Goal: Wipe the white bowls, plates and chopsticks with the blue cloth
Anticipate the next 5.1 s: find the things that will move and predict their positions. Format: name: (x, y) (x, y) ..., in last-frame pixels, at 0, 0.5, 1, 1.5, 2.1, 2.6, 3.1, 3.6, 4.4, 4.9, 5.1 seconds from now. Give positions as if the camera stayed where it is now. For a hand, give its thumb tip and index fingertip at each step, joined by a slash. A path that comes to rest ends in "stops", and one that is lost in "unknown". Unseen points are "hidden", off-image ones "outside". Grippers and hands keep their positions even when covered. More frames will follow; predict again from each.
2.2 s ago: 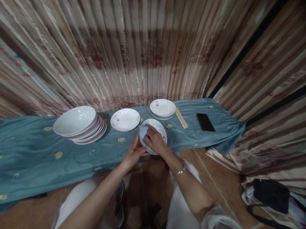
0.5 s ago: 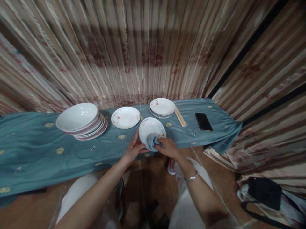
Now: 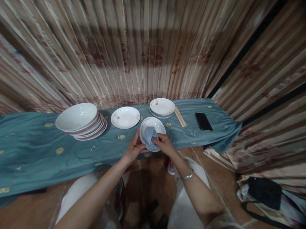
blue cloth: (151, 135) (142, 124) (141, 121) (143, 125) (162, 128) (159, 132) (153, 136) (160, 133) (155, 133) (152, 135) (153, 135)
white floral plate: (153, 134) (154, 134) (154, 134) (154, 136) (154, 136) (150, 127) (147, 124) (149, 126) (145, 124) stops
left hand: (147, 145)/(140, 128) (147, 145)/(139, 128) (148, 145)/(141, 128) (148, 146)/(141, 127) (147, 147)/(140, 129) (145, 140)/(135, 124) (145, 137)/(132, 123) (136, 130)/(138, 128) (138, 132)/(138, 132) (141, 134)/(139, 130) (142, 134)/(140, 130)
right hand: (151, 138)/(150, 141) (147, 128)/(143, 116) (145, 126)/(140, 121) (146, 123)/(144, 125) (160, 126)/(162, 130) (157, 129)/(159, 133) (150, 131)/(153, 137) (159, 129)/(159, 133) (155, 129)/(156, 135) (151, 130)/(152, 136) (151, 131)/(153, 136)

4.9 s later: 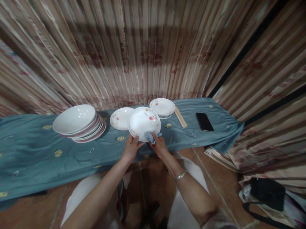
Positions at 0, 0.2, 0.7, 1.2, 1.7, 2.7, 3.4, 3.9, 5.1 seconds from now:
blue cloth: (152, 137) (152, 137) (156, 139) (160, 140) (163, 136) (145, 124) (158, 124) (156, 128) (147, 122)
white floral plate: (144, 124) (145, 125) (145, 129) (145, 132) (147, 134) (152, 129) (146, 131) (144, 132) (139, 133)
left hand: (141, 135)/(138, 132) (142, 136)/(139, 132) (135, 136)/(134, 132) (145, 149)/(149, 148) (150, 147)/(155, 148) (144, 129)/(142, 129) (137, 127)/(137, 128) (134, 127)/(135, 128) (132, 129)/(135, 126)
right hand: (151, 131)/(152, 138) (151, 132)/(152, 138) (154, 133)/(157, 141) (156, 135)/(160, 142) (160, 131)/(161, 142) (141, 136)/(143, 121) (161, 122)/(159, 116) (152, 134)/(158, 126) (146, 132)/(150, 120)

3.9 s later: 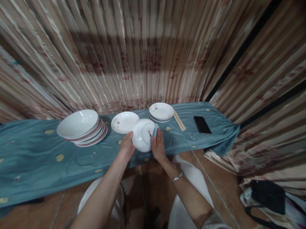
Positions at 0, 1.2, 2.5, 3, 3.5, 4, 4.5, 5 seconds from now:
blue cloth: (156, 131) (148, 126) (139, 121) (154, 132) (156, 132) (151, 138) (142, 141) (132, 139)
right hand: (153, 138)/(158, 129) (147, 135)/(150, 124) (143, 127)/(140, 121) (157, 125)/(153, 123) (158, 134)/(156, 129) (149, 145)/(154, 136) (137, 154)/(143, 141) (135, 154)/(129, 142)

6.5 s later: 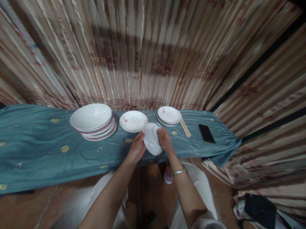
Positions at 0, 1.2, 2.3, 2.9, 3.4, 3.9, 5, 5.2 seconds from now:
blue cloth: (159, 129) (154, 133) (158, 140) (171, 145) (179, 158) hidden (177, 130) (177, 130)
white floral plate: (153, 139) (153, 138) (154, 138) (168, 135) (171, 133) (174, 122) (173, 116) (173, 116)
left hand: (147, 133)/(147, 131) (147, 133)/(147, 130) (147, 133)/(147, 130) (166, 140)/(168, 136) (175, 150)/(185, 145) (172, 136)/(170, 124) (170, 126)/(166, 117) (170, 126)/(166, 117)
right hand: (160, 129)/(158, 125) (154, 138)/(155, 128) (157, 149)/(158, 139) (170, 145)/(171, 137) (180, 140)/(175, 140) unknown

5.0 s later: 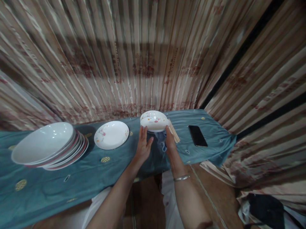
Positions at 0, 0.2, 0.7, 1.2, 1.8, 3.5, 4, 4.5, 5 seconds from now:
blue cloth: (161, 140) (162, 140) (159, 137) (159, 137) (142, 146) (132, 152) (144, 151) (137, 148) (135, 172)
white floral plate: (111, 135) (111, 135) (111, 135) (111, 135) (112, 135) (117, 135) (123, 140) (138, 152) (142, 155)
left hand: (152, 137)/(147, 126) (152, 137)/(147, 126) (153, 136)/(148, 125) (153, 139)/(148, 128) (120, 144)/(107, 134) unknown
right hand: (166, 126)/(161, 129) (167, 128)/(162, 131) (163, 128)/(163, 126) (162, 131)/(160, 132) (142, 140)/(140, 141) (131, 143)/(131, 144) (144, 142)/(143, 142) (141, 150)/(138, 141) (135, 171)/(126, 168)

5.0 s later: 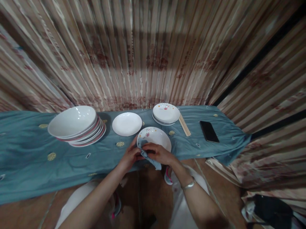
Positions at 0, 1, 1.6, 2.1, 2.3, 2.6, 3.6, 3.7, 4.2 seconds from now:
blue cloth: (148, 156) (155, 132) (162, 155) (153, 160) (152, 160) (145, 149) (156, 131) (157, 133) (161, 148)
right hand: (148, 156)/(140, 151) (160, 139)/(153, 134) (163, 153)/(157, 149) (153, 157)/(146, 157) (149, 155)/(141, 150) (146, 150)/(139, 138) (158, 137)/(154, 128) (160, 139)/(155, 131) (164, 148)/(158, 142)

